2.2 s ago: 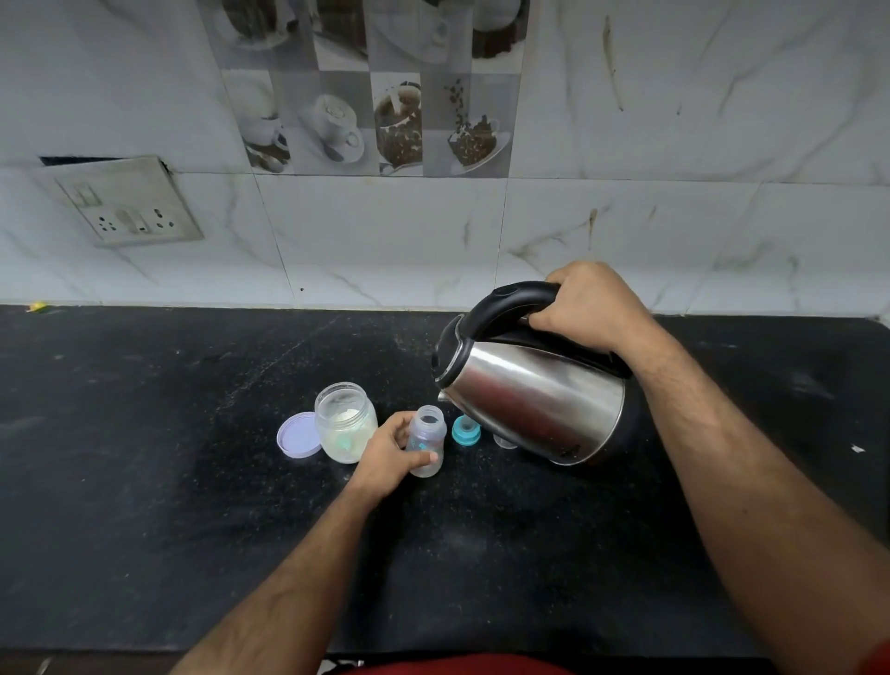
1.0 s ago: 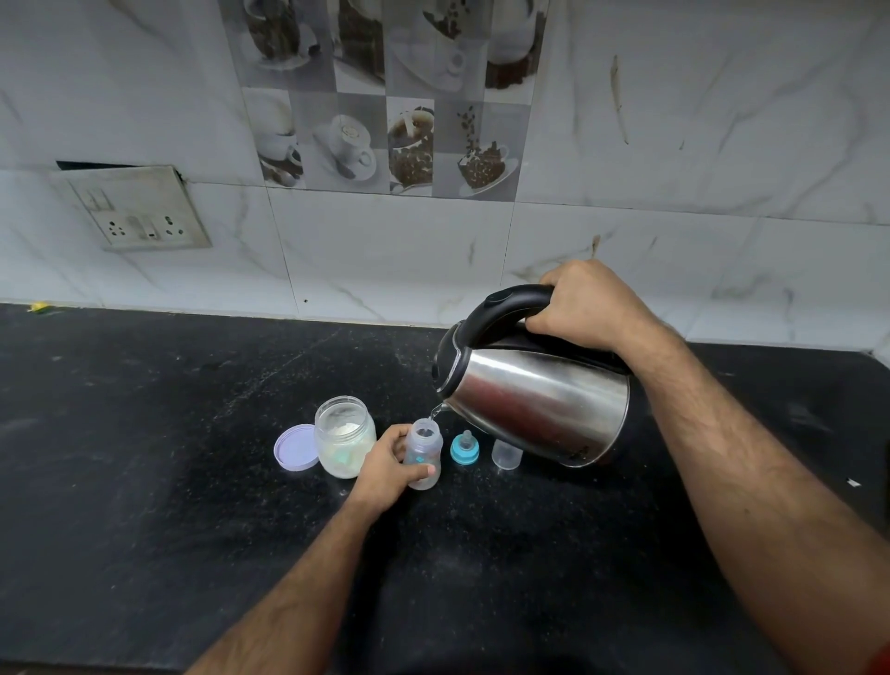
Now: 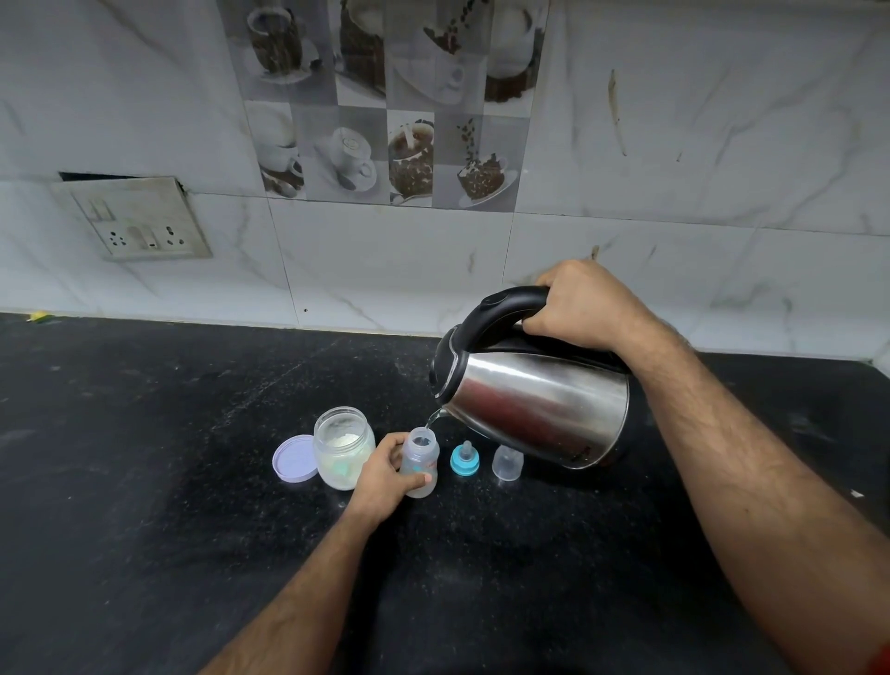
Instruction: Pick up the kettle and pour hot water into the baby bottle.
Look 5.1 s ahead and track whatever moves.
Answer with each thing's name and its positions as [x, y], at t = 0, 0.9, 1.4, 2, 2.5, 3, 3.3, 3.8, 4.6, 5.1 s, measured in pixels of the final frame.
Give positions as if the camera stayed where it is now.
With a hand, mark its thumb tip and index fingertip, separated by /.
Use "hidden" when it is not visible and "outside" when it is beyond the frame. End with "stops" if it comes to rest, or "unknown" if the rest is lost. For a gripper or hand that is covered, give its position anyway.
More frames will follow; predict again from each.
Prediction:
stainless steel electric kettle: [535, 397] [537, 391] [536, 388] [535, 386] [535, 388] [535, 390] [530, 397] [519, 415] [503, 338] [478, 359]
right hand: [525, 322]/[548, 320] [525, 315]/[545, 314] [524, 313]/[543, 312] [523, 311]/[541, 310] [524, 312]/[543, 312] [522, 314]/[540, 313] [517, 323]/[533, 322] [510, 343]/[527, 344] [553, 298]/[561, 300] [521, 340]/[527, 326]

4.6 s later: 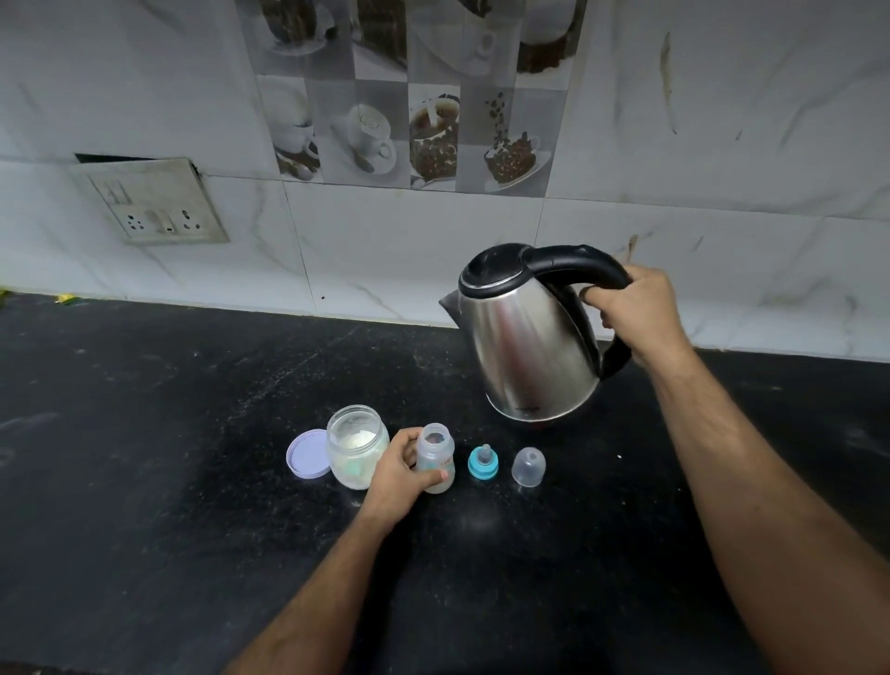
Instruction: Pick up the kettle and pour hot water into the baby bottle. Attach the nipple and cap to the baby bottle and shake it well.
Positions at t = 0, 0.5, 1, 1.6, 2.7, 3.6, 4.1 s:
stainless steel electric kettle: [528, 338] [500, 356] stops
translucent baby bottle: [435, 459] [436, 459] [437, 458] [445, 460] [437, 508] [453, 524] [451, 526]
bottle nipple with blue ring: [483, 462] [483, 462] [483, 462] [483, 462] [478, 468] [504, 487] [464, 495]
left hand: [445, 480]/[432, 440] [446, 481]/[433, 441] [446, 481]/[433, 441] [455, 482]/[442, 441] [448, 532]/[435, 486] [462, 557]/[452, 500] [464, 554]/[456, 500]
right hand: [586, 298]/[596, 301] [548, 339]/[555, 325] [556, 342]/[561, 330] [566, 361]/[571, 345] [483, 479]/[482, 458] [487, 506]/[501, 468] [457, 518]/[453, 481]

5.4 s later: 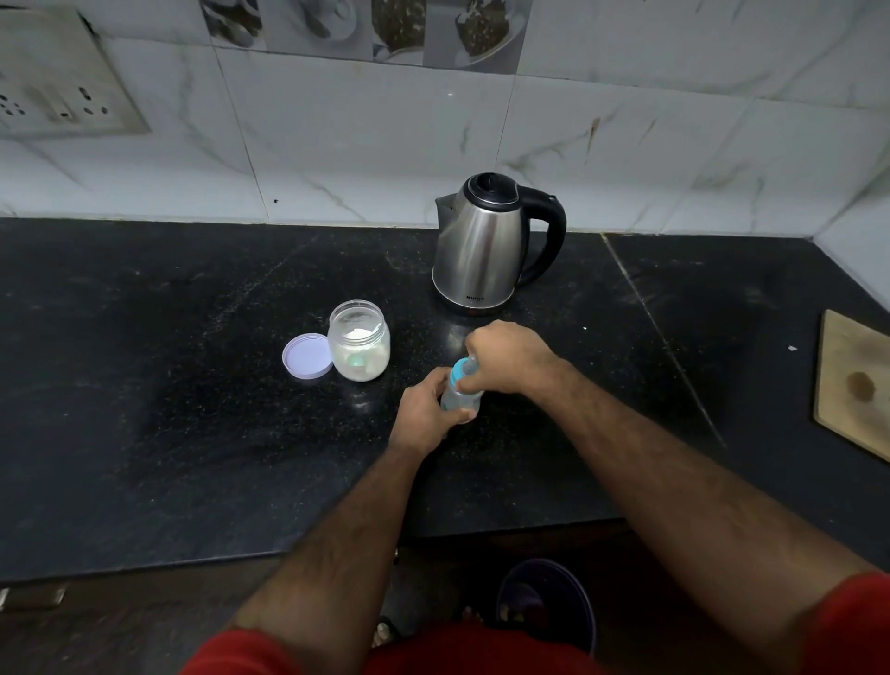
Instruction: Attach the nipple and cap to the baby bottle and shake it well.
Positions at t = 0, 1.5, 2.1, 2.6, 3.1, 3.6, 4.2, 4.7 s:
right hand: [462, 383]/[479, 364] [442, 376]/[486, 368] [453, 384]/[477, 369] [452, 396]/[456, 376] [450, 376]/[471, 363] [525, 366]/[530, 343] [518, 352]/[519, 331] [505, 341]/[519, 311]

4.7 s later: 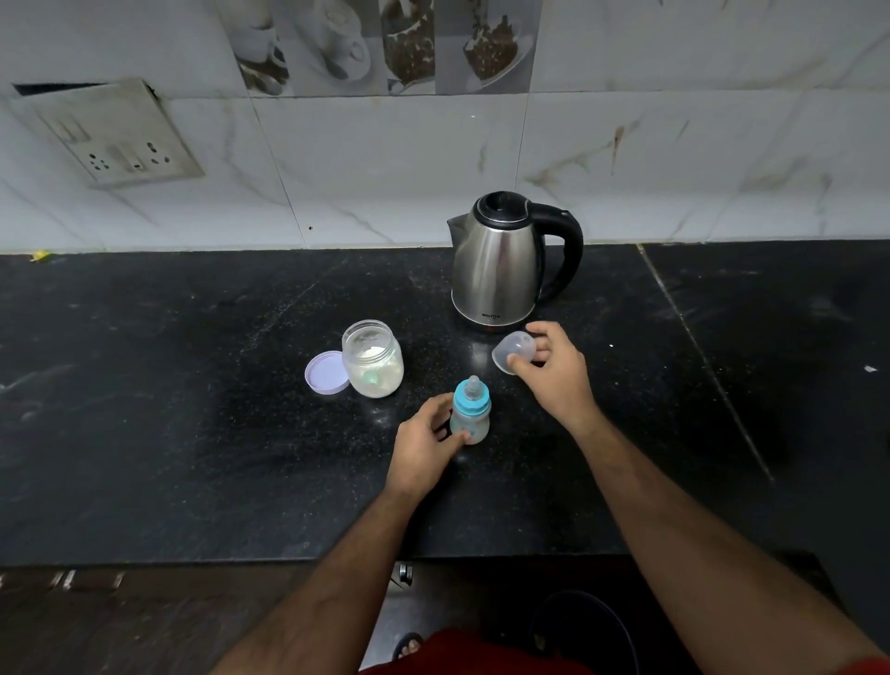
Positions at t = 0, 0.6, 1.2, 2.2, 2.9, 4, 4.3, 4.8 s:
translucent baby bottle: [470, 425] [469, 427] [466, 424] [506, 453] [571, 427] [550, 462] [559, 447] [549, 483]
bottle nipple with blue ring: [471, 397] [470, 403] [471, 400] [512, 422] [602, 383] [574, 406] [593, 396] [569, 421]
clear plastic bottle cap: [515, 352] [471, 391] [468, 388] [518, 411] [624, 380] [601, 397] [622, 392] [596, 414]
left hand: [468, 437]/[457, 396] [463, 434]/[458, 397] [469, 433]/[457, 400] [469, 487]/[451, 450] [482, 475]/[453, 431] stops
right hand: [511, 361]/[526, 330] [475, 407]/[471, 368] [471, 410]/[470, 369] [496, 452]/[509, 410] [592, 394]/[625, 357] [565, 418]/[585, 372] [582, 410]/[596, 374] [567, 440]/[573, 388]

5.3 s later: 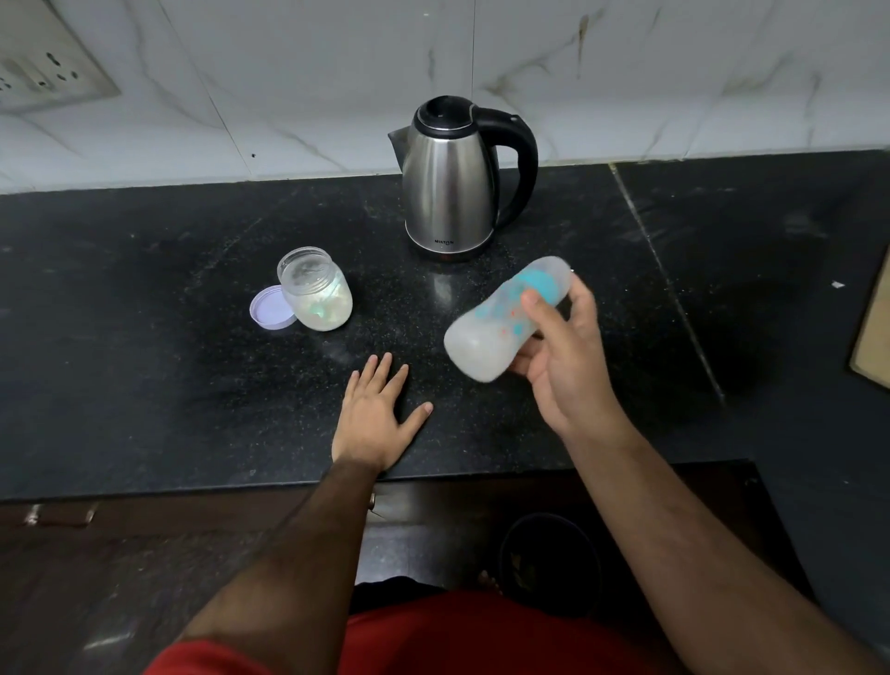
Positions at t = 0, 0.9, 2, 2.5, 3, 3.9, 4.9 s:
translucent baby bottle: [494, 334] [487, 337] [500, 314] [471, 361] [489, 333] [486, 329] [497, 328]
bottle nipple with blue ring: [538, 287] [532, 288] [548, 268] [500, 299] [526, 280] [531, 278] [538, 277]
clear plastic bottle cap: [549, 273] [545, 275] [561, 257] [510, 282] [538, 267] [543, 264] [551, 262]
right hand: [520, 294]/[542, 267] [513, 300]/[534, 272] [530, 278]/[554, 254] [488, 314]/[510, 272] [514, 290]/[538, 259] [514, 291]/[539, 261] [520, 289]/[551, 256]

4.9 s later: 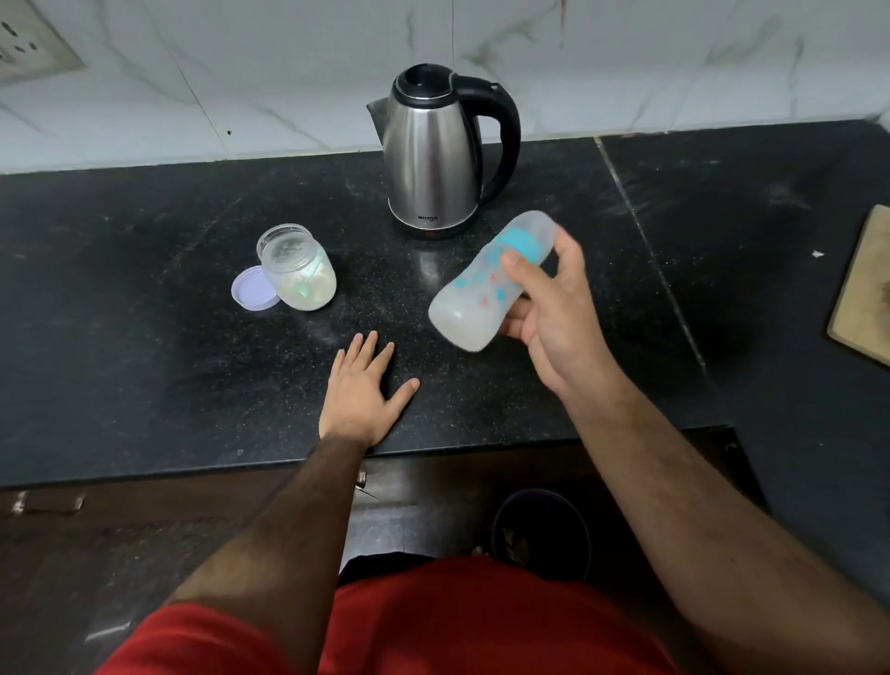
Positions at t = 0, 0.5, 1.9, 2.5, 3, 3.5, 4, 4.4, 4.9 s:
translucent baby bottle: [478, 298] [474, 304] [472, 325] [478, 304] [464, 343] [488, 313] [490, 308] [485, 313] [470, 329]
bottle nipple with blue ring: [519, 245] [513, 247] [499, 267] [517, 252] [486, 281] [521, 257] [525, 251] [515, 256] [481, 278]
clear plastic bottle cap: [531, 230] [524, 231] [509, 248] [529, 237] [493, 260] [530, 239] [537, 234] [527, 232] [487, 254]
left hand: [413, 376]/[387, 340] [413, 377]/[386, 340] [413, 376]/[386, 341] [413, 376]/[387, 340] [413, 377]/[387, 340] [412, 376]/[386, 340] [413, 376]/[387, 341] [413, 377]/[386, 340] [422, 334]/[419, 319]
right hand: [500, 257]/[532, 224] [494, 264]/[523, 227] [486, 282]/[512, 239] [499, 265]/[528, 233] [475, 301]/[498, 250] [504, 271]/[531, 232] [506, 271]/[539, 227] [501, 278]/[543, 219] [469, 317]/[479, 262]

